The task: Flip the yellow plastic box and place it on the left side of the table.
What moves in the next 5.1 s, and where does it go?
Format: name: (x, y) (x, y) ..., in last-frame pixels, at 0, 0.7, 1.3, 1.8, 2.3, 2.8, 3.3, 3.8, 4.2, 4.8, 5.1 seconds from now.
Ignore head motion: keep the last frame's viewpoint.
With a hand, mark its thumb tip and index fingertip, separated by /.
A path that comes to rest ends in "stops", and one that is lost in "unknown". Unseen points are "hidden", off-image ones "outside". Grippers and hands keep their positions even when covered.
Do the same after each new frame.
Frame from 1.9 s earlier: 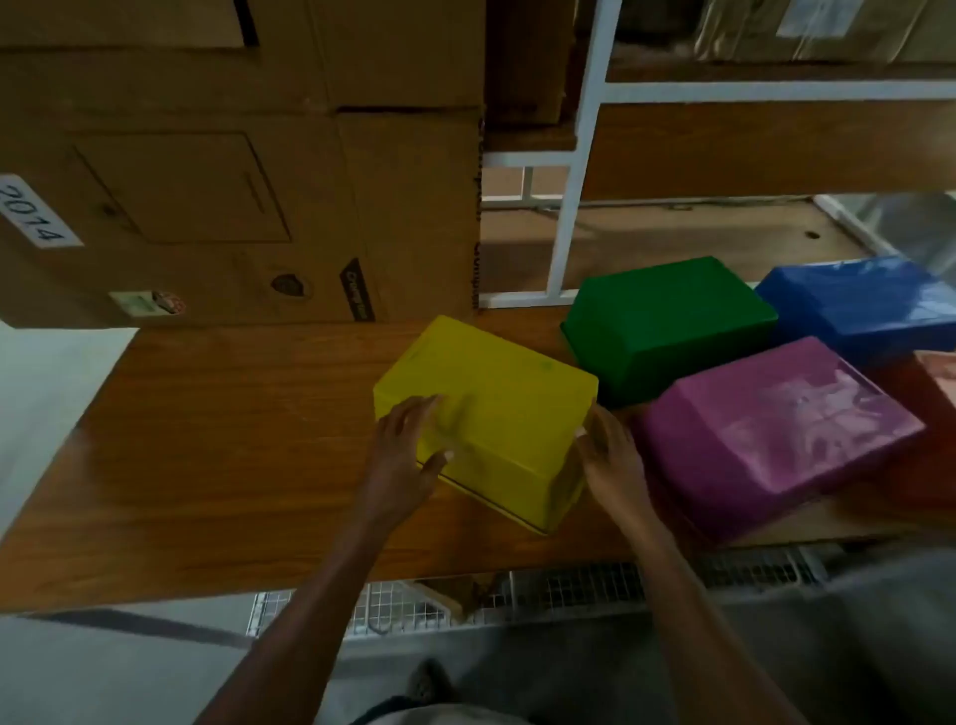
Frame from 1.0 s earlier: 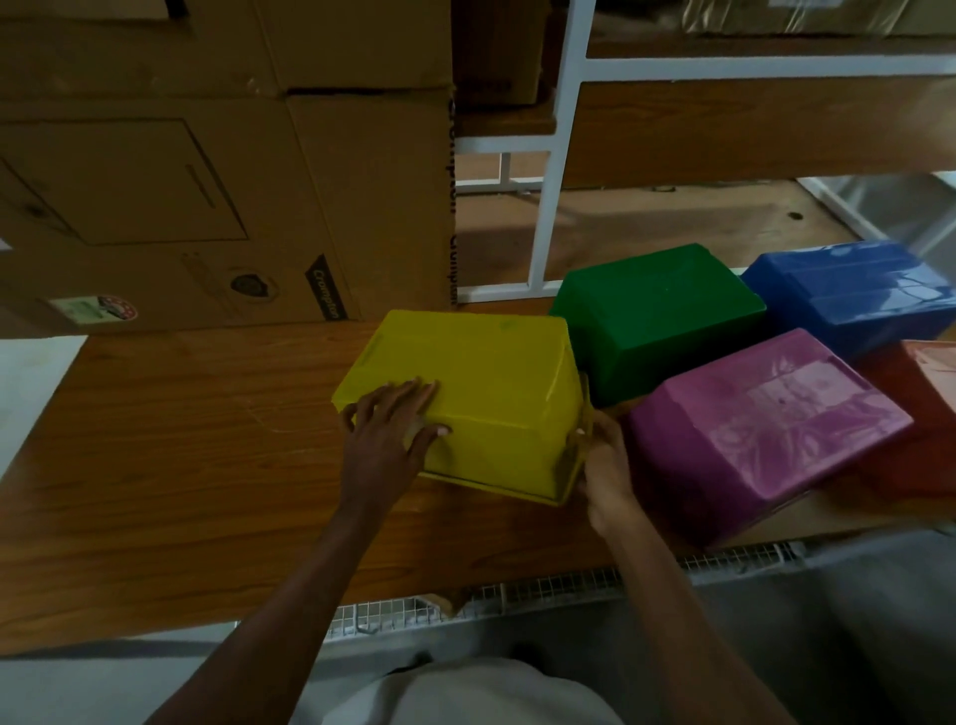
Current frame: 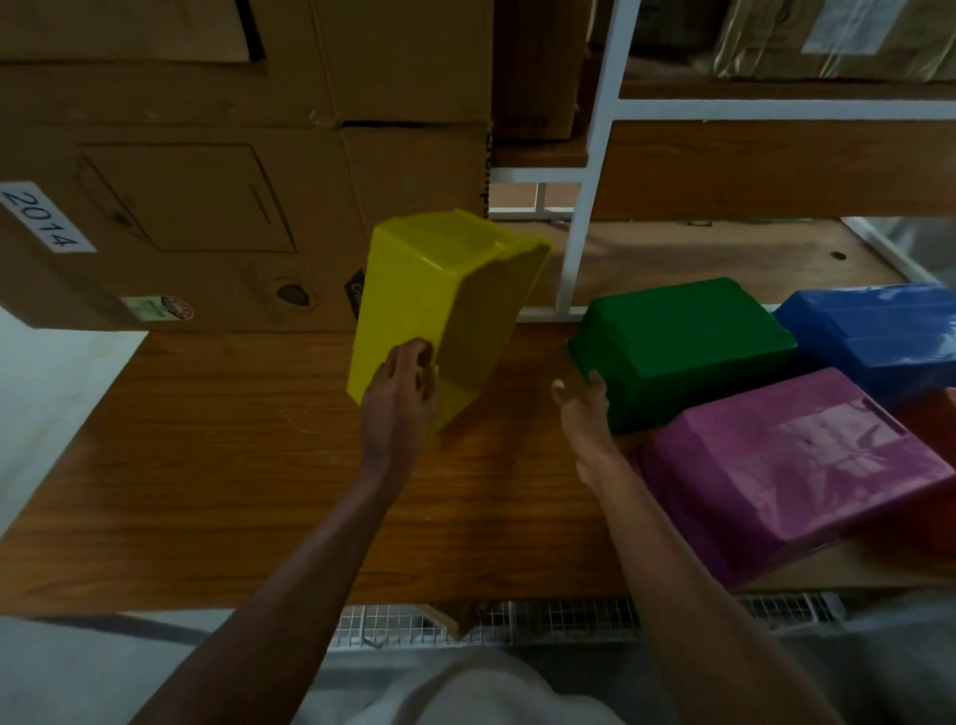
yellow plastic box: (444, 311) (488, 430) (473, 437) (350, 419) (202, 407) (99, 406) (77, 408) (80, 410) (77, 412) stops
left hand: (433, 371)/(426, 351) (413, 390)/(407, 384) (390, 436)/(401, 424) (247, 420)/(264, 409) (83, 400)/(101, 390) outside outside outside outside outside outside
right hand: (557, 378)/(594, 368) (562, 409)/(556, 401) (554, 422)/(546, 410) (428, 407)/(433, 393) (281, 394)/(296, 379) (172, 395)/(194, 380) (137, 395)/(162, 383) (134, 395)/(161, 383) (133, 400)/(160, 387) (121, 400)/(143, 386) (151, 433)/(169, 415)

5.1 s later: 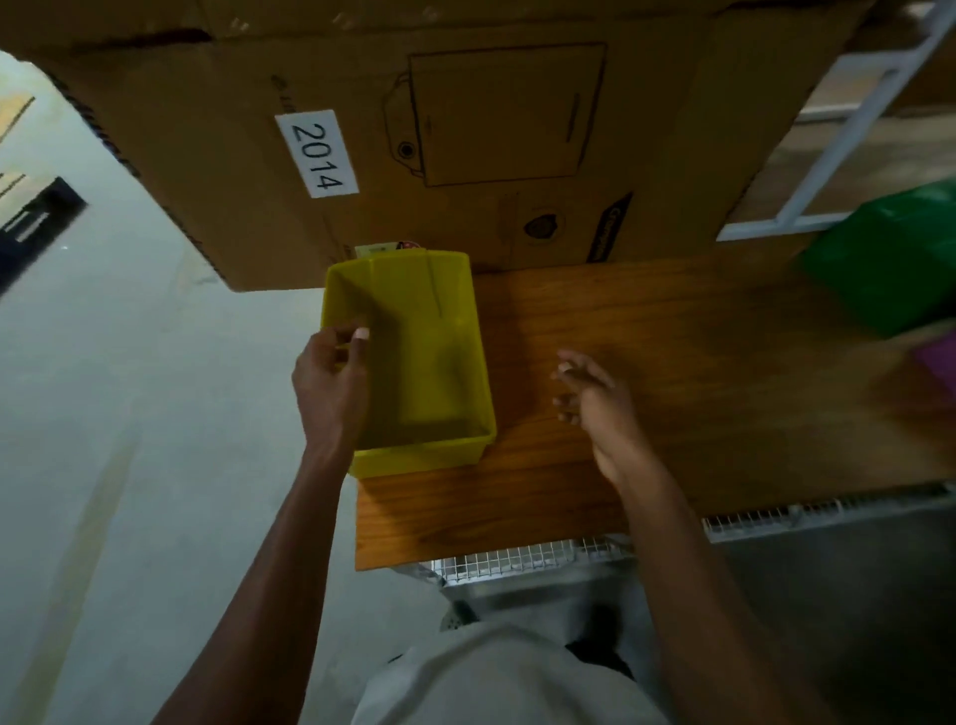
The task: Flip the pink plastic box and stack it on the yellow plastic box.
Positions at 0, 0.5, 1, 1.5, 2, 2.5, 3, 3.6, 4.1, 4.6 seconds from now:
pink plastic box: (941, 363) (941, 363) (941, 363) (941, 363) outside outside outside outside outside (955, 392)
left hand: (358, 327)/(363, 320) (711, 380)/(729, 387) outside outside outside outside outside outside outside outside
right hand: (567, 371)/(559, 353) (839, 491)/(835, 470) outside outside outside outside outside outside outside outside

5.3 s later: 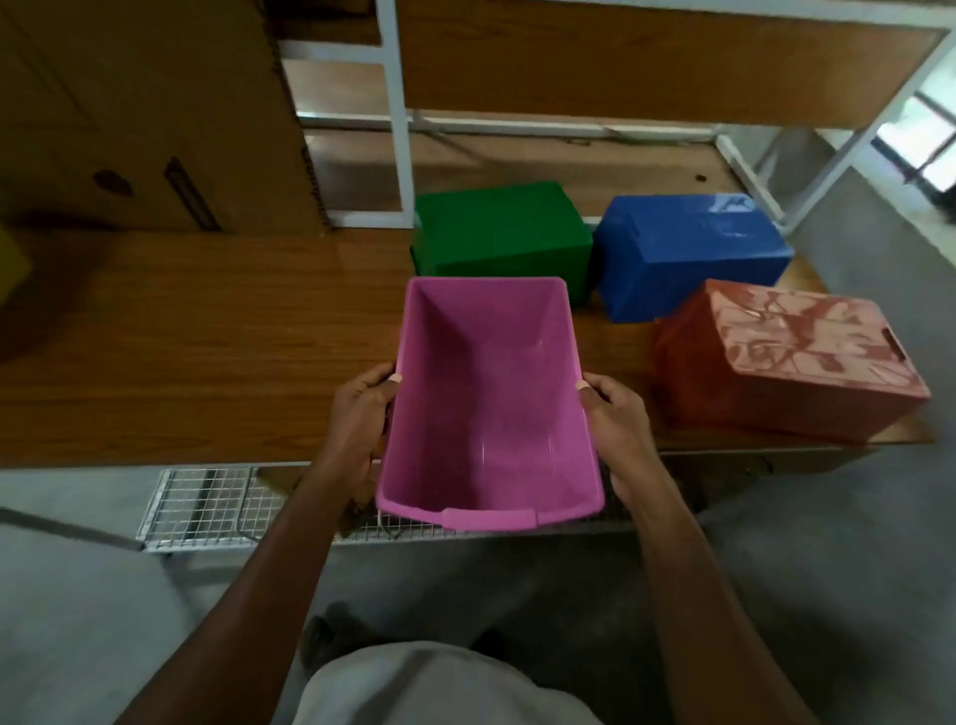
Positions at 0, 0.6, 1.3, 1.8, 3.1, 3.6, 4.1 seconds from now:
pink plastic box: (490, 404) (77, 439) outside outside outside outside outside
left hand: (401, 387)/(417, 368) outside outside outside outside outside outside
right hand: (578, 382)/(564, 375) (216, 368)/(215, 366) outside outside outside outside outside

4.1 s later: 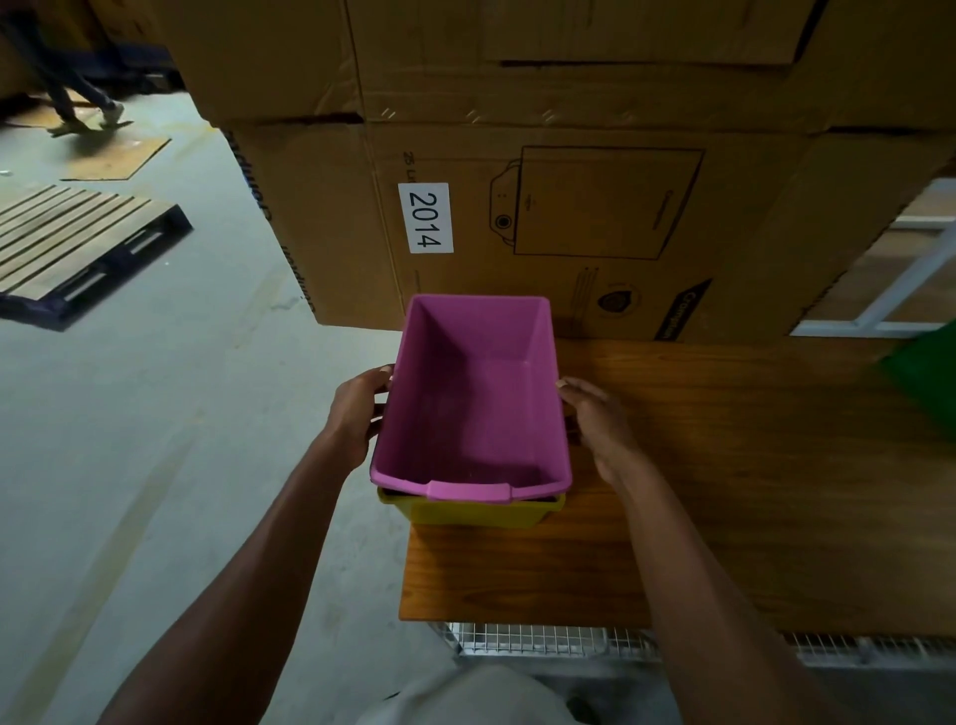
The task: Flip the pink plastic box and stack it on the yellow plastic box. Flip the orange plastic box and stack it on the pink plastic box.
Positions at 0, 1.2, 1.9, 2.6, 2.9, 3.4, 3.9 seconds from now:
pink plastic box: (474, 398) (458, 370) stops
left hand: (383, 375)/(408, 371) (703, 484)/(715, 477) outside outside outside outside outside
right hand: (558, 383)/(554, 378) (872, 654)/(848, 634) outside outside outside outside outside

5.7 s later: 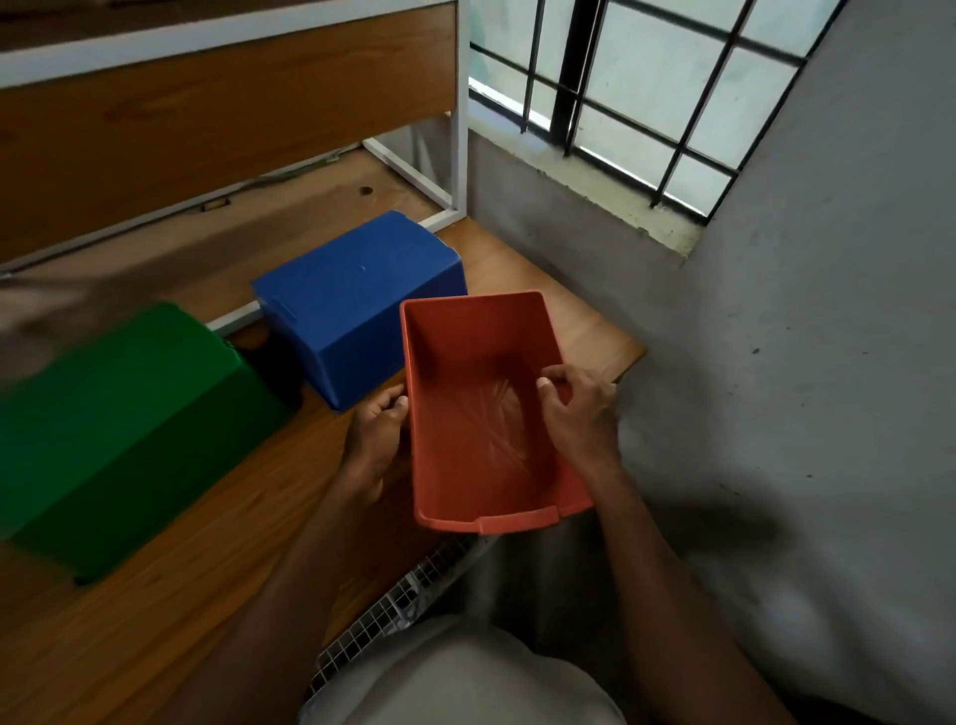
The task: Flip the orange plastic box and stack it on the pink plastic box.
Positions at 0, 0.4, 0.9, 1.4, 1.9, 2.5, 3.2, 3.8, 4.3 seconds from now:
orange plastic box: (490, 414) (493, 415) (487, 440) (309, 636) outside hidden hidden hidden hidden
left hand: (403, 394)/(422, 380) (401, 406)/(421, 390) (386, 448)/(397, 423) outside outside unknown
right hand: (542, 379)/(541, 372) (562, 392)/(556, 396) (565, 405)/(554, 413) (387, 520)/(364, 528) outside unknown

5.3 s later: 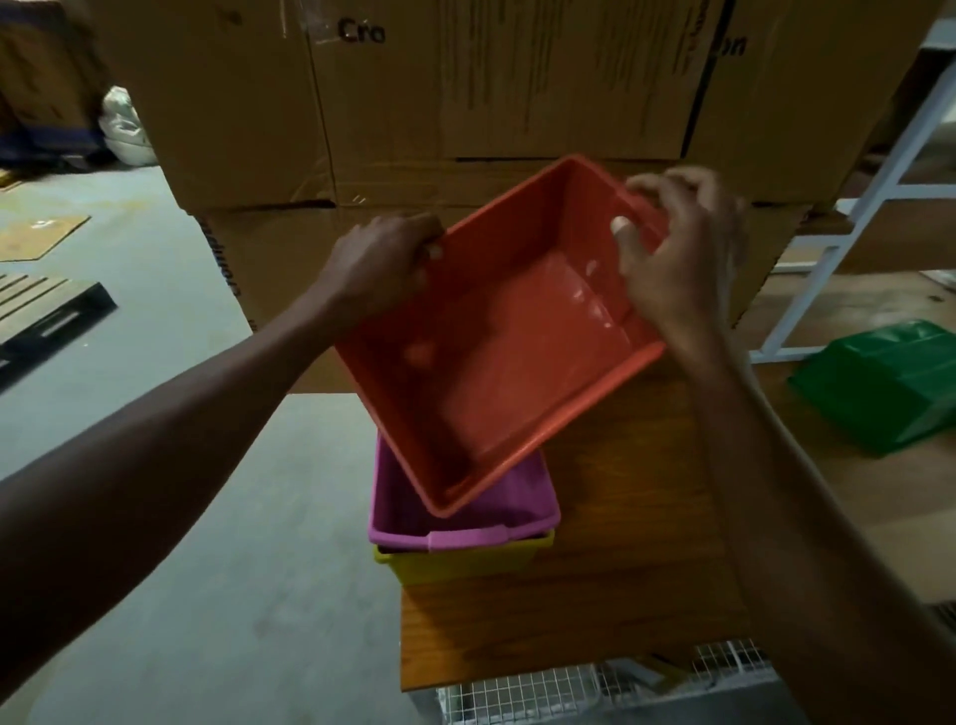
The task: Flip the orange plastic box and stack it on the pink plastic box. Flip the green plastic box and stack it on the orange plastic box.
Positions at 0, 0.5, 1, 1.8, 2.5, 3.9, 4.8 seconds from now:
orange plastic box: (500, 332) (490, 347) (454, 387) (459, 396) (458, 425) (551, 454) hidden
left hand: (426, 246)/(439, 245) (394, 328)/(411, 329) (353, 336)/(380, 355) (356, 373)/(377, 369) (360, 405)/(388, 407) (802, 506)/(833, 505) (932, 449)/(931, 452)
right hand: (620, 220)/(629, 185) (601, 325)/(583, 313) (541, 343)/(521, 344) (537, 353)/(521, 358) (531, 391)/(517, 399) (924, 625)/(885, 614) outside

